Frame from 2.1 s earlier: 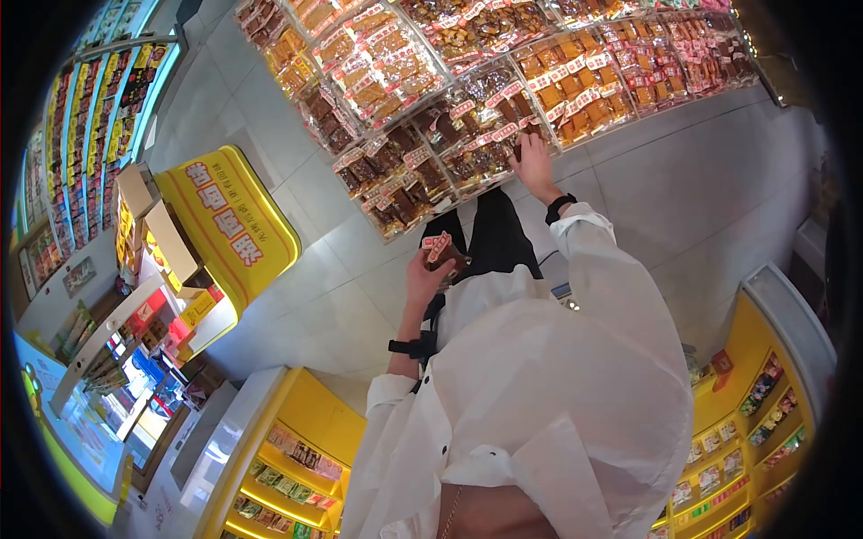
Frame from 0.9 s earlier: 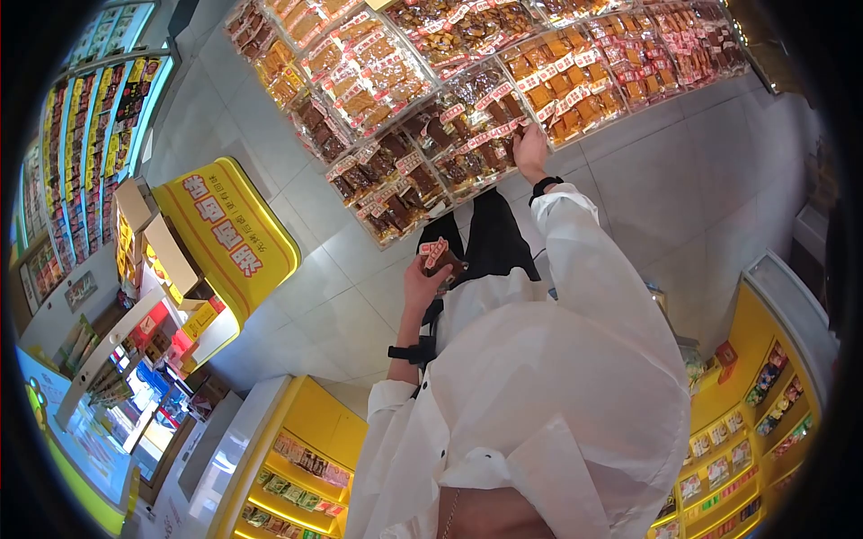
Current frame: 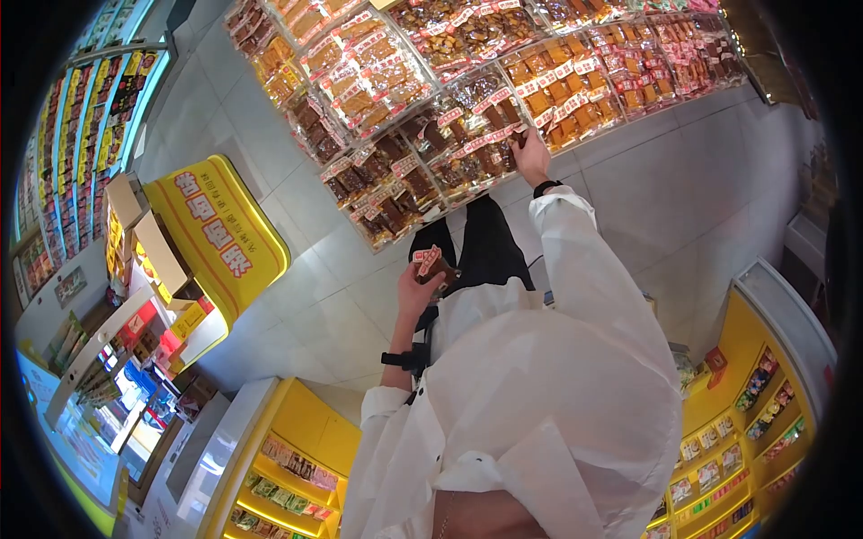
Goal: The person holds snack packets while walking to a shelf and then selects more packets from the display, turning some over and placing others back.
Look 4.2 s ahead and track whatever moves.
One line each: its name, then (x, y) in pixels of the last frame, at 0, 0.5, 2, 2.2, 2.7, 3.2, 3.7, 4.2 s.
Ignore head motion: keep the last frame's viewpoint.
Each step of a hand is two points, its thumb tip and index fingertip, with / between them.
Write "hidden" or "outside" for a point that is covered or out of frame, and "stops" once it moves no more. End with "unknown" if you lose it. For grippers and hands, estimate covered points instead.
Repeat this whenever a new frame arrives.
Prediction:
right hand: (515, 142)/(527, 136) (514, 143)/(527, 136) (522, 148)/(527, 131) (522, 149)/(531, 139) (477, 136)/(492, 128) (471, 135)/(470, 119) (468, 131)/(456, 110) (477, 122)/(463, 102)

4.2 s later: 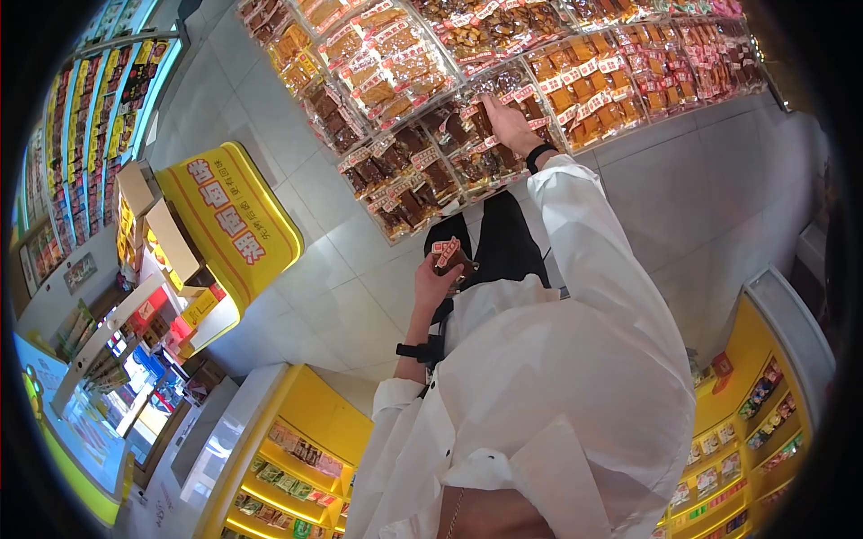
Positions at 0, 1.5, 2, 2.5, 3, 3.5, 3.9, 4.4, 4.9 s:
brown snack packet in clear wrap: (475, 120) (475, 120) (453, 124) (451, 127) (449, 129) (472, 127) (478, 122) (461, 115) (469, 133)
right hand: (499, 117)/(486, 96) (486, 133)/(477, 119) (450, 139)/(465, 120) (449, 140)/(460, 124) (444, 140)/(462, 128) (465, 132)/(476, 127) (477, 134)/(486, 125) (465, 131)/(474, 120) (472, 149)/(479, 134)

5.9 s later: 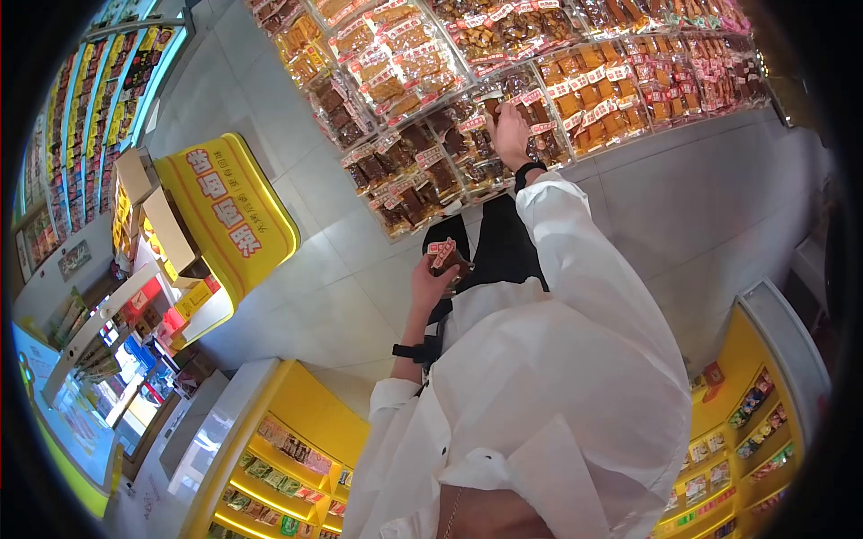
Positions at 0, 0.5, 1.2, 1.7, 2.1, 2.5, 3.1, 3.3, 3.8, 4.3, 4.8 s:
brown snack packet in clear wrap: (476, 135) (480, 132) (478, 115) (475, 115) (475, 118) (477, 117) (476, 124) stops
right hand: (490, 117)/(502, 110) (476, 148)/(486, 135) (474, 125)/(486, 115) (478, 129)/(486, 113) (475, 132)/(485, 116) (476, 131)/(486, 115) (476, 138)/(489, 121) (477, 136)/(487, 123) (495, 121)/(503, 109) (496, 125)/(503, 113) (512, 126)/(515, 115)

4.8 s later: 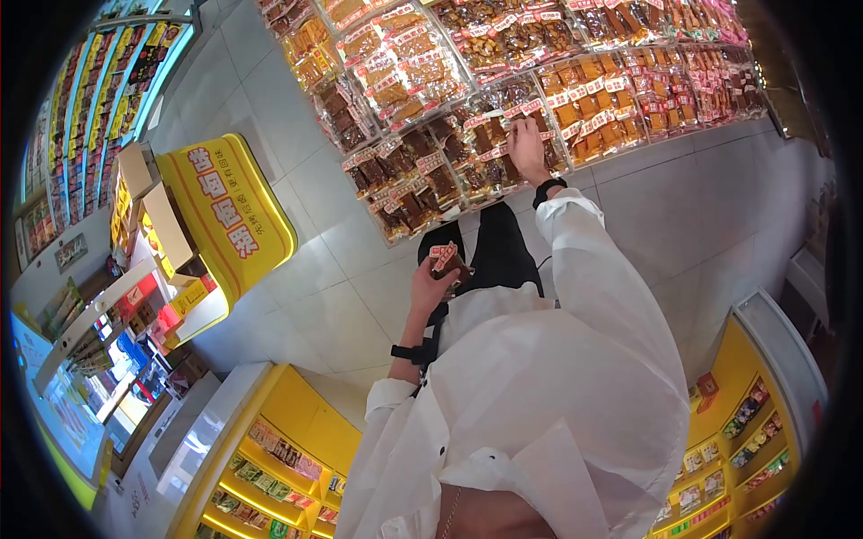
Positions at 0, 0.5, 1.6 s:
brown snack packets with red-and-white labels: (449, 263) (446, 255) (387, 249)
brown snack packet with red-and-white label: (516, 121) (522, 126) (500, 189)
left hand: (457, 271)/(446, 259) (454, 263)/(444, 250) (394, 253)/(393, 243)
right hand: (512, 134)/(515, 124) (518, 134)/(527, 124) (497, 207)/(502, 195)

